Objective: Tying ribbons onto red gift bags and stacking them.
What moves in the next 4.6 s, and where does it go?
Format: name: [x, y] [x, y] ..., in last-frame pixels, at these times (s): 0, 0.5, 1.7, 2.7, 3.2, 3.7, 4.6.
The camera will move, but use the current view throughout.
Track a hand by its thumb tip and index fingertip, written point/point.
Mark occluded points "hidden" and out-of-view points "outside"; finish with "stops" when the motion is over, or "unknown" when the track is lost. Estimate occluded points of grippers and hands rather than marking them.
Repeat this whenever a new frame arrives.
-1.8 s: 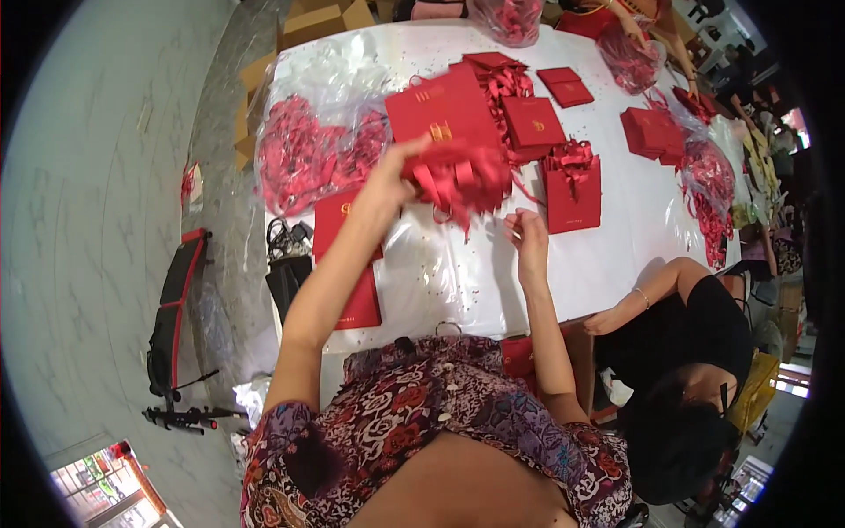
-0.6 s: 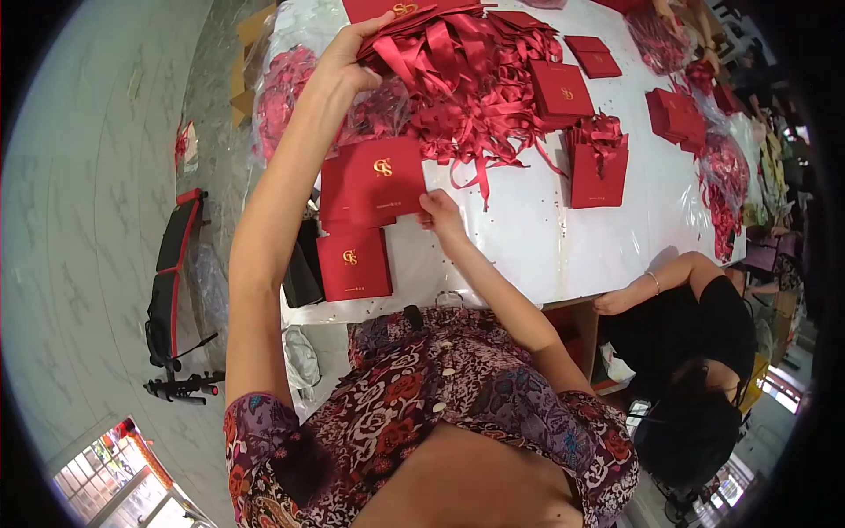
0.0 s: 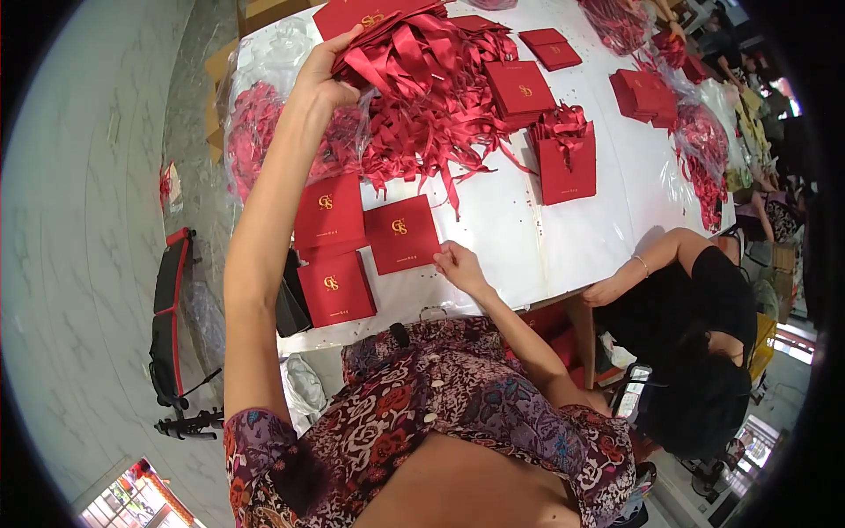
bundle of red gift bags with ribbon handles: [393, 42] [432, 22] hidden hidden hidden hidden hidden
red gift bag with gold logo: [401, 234] [398, 234] [400, 224] [420, 281] [414, 280] [421, 276] [420, 290]
red satin ribbon: hidden hidden hidden [476, 219] [451, 280] [461, 297] [436, 264]
pile of loose red ribbons: [430, 125] [430, 125] [429, 120] [442, 149] stops
left hand: [358, 26]/[366, 28] [406, 3]/[408, 9] [420, 264]/[417, 230] [434, 306]/[434, 285] [433, 285]/[442, 279] [425, 261]/[416, 239] [427, 271]/[429, 259]
right hand: [436, 255]/[438, 257] [448, 233]/[450, 230] [442, 182]/[440, 160] [473, 230]/[479, 229] [446, 307]/[447, 299] [464, 293]/[465, 285] [438, 266]/[443, 261]

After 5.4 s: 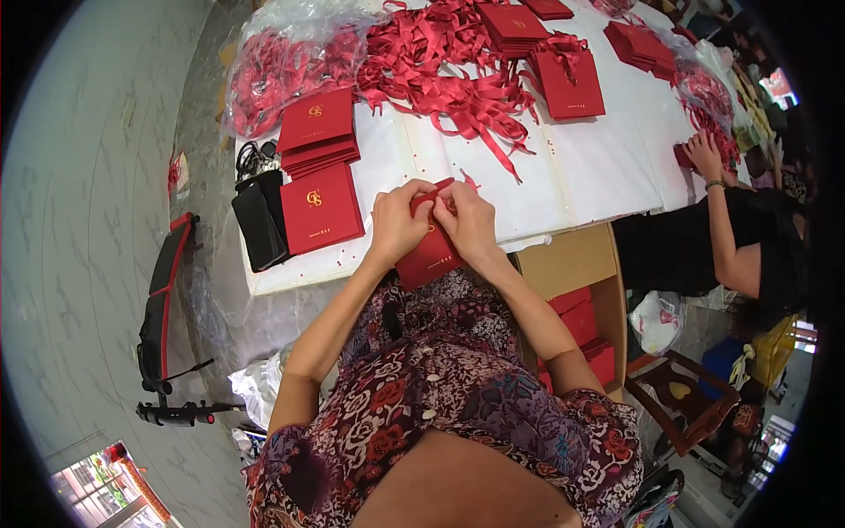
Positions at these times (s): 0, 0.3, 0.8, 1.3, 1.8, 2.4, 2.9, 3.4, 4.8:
red gift bag with gold logo: [428, 240] [420, 245] [412, 219] [419, 226] [419, 205] [419, 205] [422, 210] [427, 213] [432, 224]
red satin ribbon: [442, 189] [444, 201] [466, 231] [460, 214] [458, 194] [434, 189] [430, 186] [432, 181] [440, 223]
left hand: [425, 204]/[429, 190] [425, 207]/[425, 196] [439, 209]/[441, 201] [430, 196]/[422, 183] [450, 191]/[443, 181] [424, 206]/[420, 201] [405, 199]/[398, 178] [409, 195]/[404, 183] [427, 201]/[427, 196]
right hand: [437, 202]/[446, 196] [437, 209]/[440, 203] [448, 200]/[446, 201] [472, 152]/[468, 153] [456, 186]/[464, 197] [447, 192]/[452, 170] [425, 196]/[430, 194] [423, 197]/[431, 199] [428, 191]/[425, 197]

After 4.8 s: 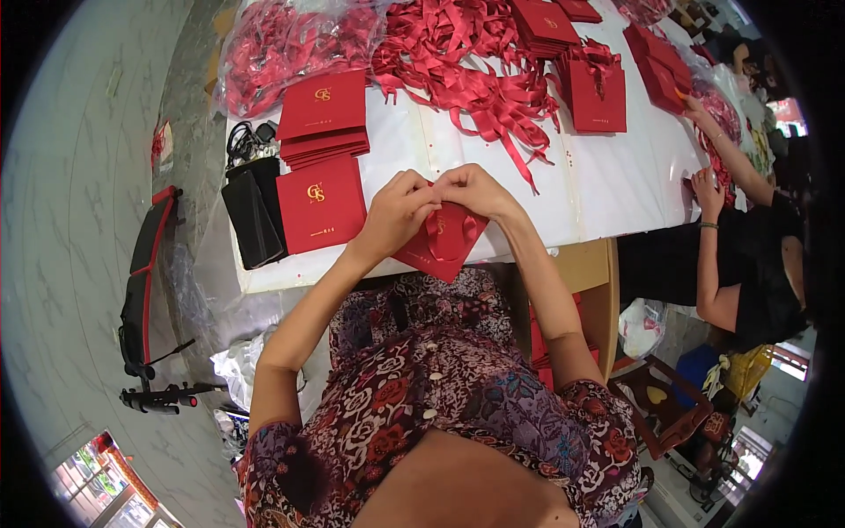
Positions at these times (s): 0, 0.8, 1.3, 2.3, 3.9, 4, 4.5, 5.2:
red gift bag with gold logo: [442, 235] [430, 230] [436, 222] [427, 210] [435, 215] [436, 215] [438, 224] [435, 216]
red satin ribbon: [446, 230] [438, 206] [450, 198] [445, 135] stops
red satin ribbon: hidden hidden hidden [482, 127] [459, 173] [458, 170] [458, 179] [461, 197]
left hand: [435, 206]/[436, 200] [431, 162]/[423, 158] [433, 166]/[433, 153] [424, 236]/[435, 201] [451, 181]/[443, 164] [451, 180]/[444, 165] [453, 185]/[450, 174] [454, 193]/[457, 181]
right hand: [434, 193]/[430, 198] [450, 160]/[461, 162] [459, 153]/[458, 156] [473, 132]/[477, 129] [469, 187]/[471, 182] [469, 187]/[471, 182] [462, 186]/[470, 184] [462, 184]/[467, 200]

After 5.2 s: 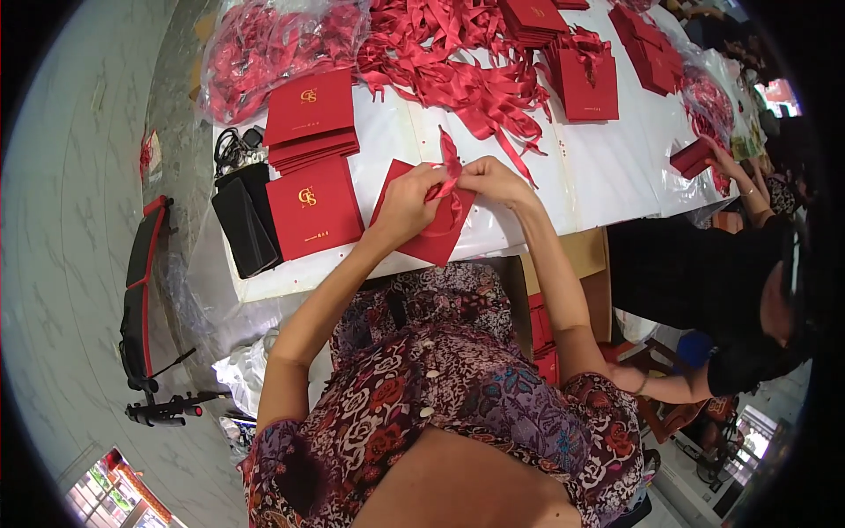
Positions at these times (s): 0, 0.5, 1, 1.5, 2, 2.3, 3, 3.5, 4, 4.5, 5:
red gift bag with gold logo: [426, 216] [425, 218] [418, 216] [422, 217] [429, 227] [431, 229] [446, 221] [442, 229] [435, 232] [455, 217] [451, 218]
red satin ribbon: [452, 195] [431, 172] [442, 182] [436, 204] [423, 214] [428, 221] [453, 225] [442, 209] [436, 211] [454, 203] [456, 201]
left hand: [444, 193]/[447, 180] [439, 179]/[426, 168] [445, 202]/[447, 195] [404, 187]/[400, 169] [413, 187]/[414, 175] [413, 190]/[415, 183] [425, 190]/[420, 180] [424, 192]/[422, 185] [428, 167]/[415, 158] [444, 162]/[440, 163] [440, 168]/[434, 155]
right hand: [452, 182]/[458, 198] [473, 144]/[477, 154] [428, 172]/[431, 175] [438, 175]/[443, 173] [427, 189]/[432, 188] [425, 193]/[434, 191] [437, 168]/[439, 169] [432, 145]/[436, 150] [451, 156]/[463, 159] [450, 149]/[451, 152] [466, 144]/[458, 148]

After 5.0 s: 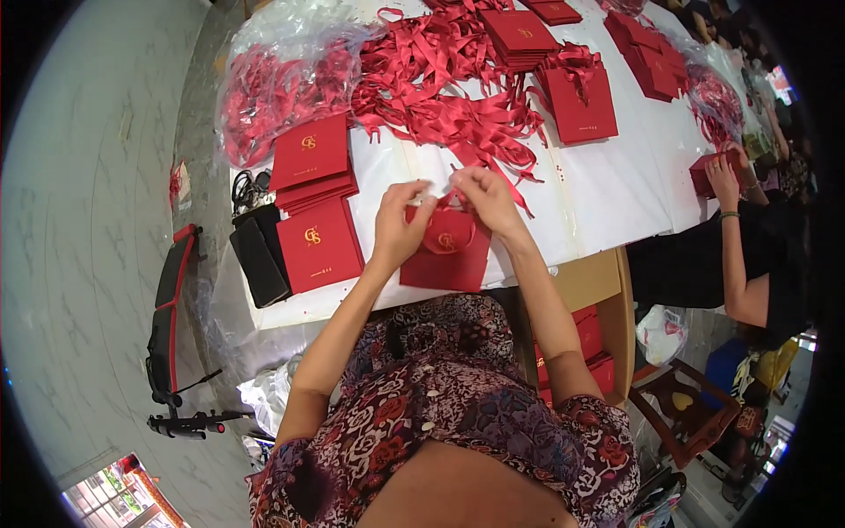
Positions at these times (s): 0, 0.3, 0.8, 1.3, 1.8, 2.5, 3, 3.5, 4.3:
red gift bag with gold logo: [446, 251] [443, 247] [408, 210] [433, 219] [426, 225] [469, 230] [487, 226] [511, 165] [509, 111]
red satin ribbon: hidden hidden [503, 178] [522, 192] [590, 172] hidden hidden hidden hidden
pile of loose red ribbons: [442, 87] [442, 87] [442, 87] [442, 87] [442, 87] [428, 65] [425, 79] [433, 69] [409, 90]
left hand: [434, 203]/[428, 191] [444, 245]/[430, 209] [406, 207]/[396, 187] [431, 214]/[403, 196] [405, 222]/[398, 206] [450, 238]/[445, 213] [466, 234]/[461, 212] [483, 178]/[468, 165] [382, 165]/[367, 135]
right hand: [457, 178]/[451, 183] [460, 158]/[455, 162] [513, 169]/[513, 164] [540, 202]/[537, 201] [615, 186]/[613, 169] [387, 120]/[394, 117] [467, 100]/[503, 92] [400, 126]/[415, 113] [487, 153]/[490, 144]

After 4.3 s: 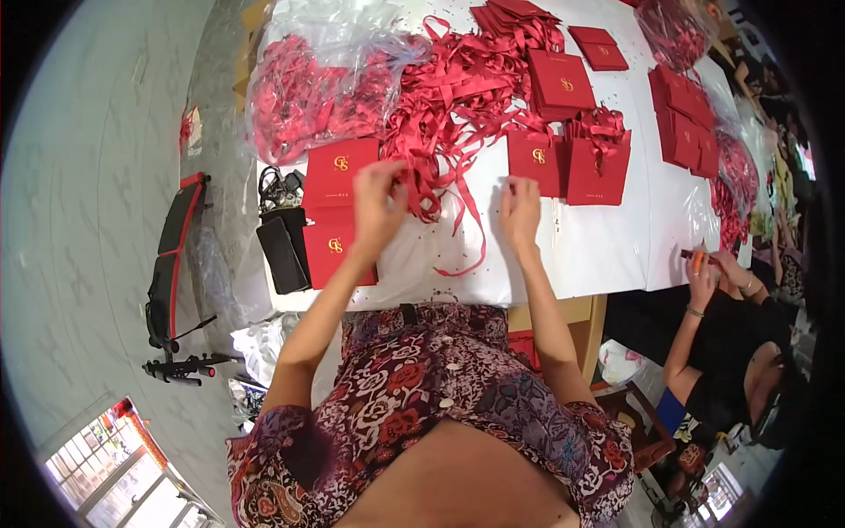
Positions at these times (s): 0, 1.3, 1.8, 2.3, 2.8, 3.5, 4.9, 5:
red gift bag with gold logo: [339, 173] [426, 248] [426, 257] [421, 263] [430, 273] [418, 263] [438, 260] [438, 258]
red satin ribbon: hidden [480, 266] [452, 231] [442, 234] [440, 235] [450, 265] [476, 251] [473, 253]
left hand: [408, 192]/[400, 163] [430, 239]/[428, 207] [429, 237]/[431, 220] [427, 237]/[433, 225] [431, 237]/[436, 227] [432, 247]/[434, 238] [426, 242]/[422, 218] [417, 247]/[412, 221]
right hand: [504, 191]/[509, 181] [470, 233]/[471, 231] [446, 233]/[453, 233] [441, 237]/[448, 237] [439, 237]/[447, 237] [453, 239]/[453, 232] [498, 235]/[505, 238] [490, 237]/[495, 236]

